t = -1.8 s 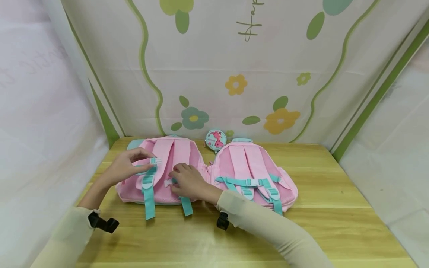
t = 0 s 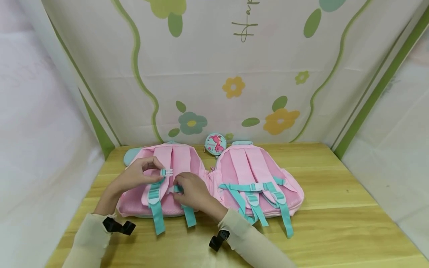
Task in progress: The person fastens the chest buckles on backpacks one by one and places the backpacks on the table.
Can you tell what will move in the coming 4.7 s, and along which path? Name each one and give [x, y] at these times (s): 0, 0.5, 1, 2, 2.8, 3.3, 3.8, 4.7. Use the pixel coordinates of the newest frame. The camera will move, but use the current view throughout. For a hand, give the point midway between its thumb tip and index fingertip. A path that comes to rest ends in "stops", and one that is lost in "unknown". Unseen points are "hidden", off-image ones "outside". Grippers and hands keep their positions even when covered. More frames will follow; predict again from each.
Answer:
right hand: [173, 192] [173, 189] [176, 185] [180, 177] stops

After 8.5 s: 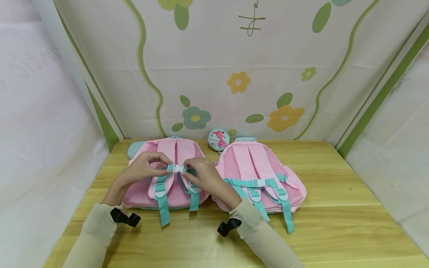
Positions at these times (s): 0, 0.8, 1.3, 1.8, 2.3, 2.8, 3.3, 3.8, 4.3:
left hand: [169, 171] [169, 171] [169, 171] [170, 171] [177, 178] [173, 177] [167, 174] [165, 175] [164, 177]

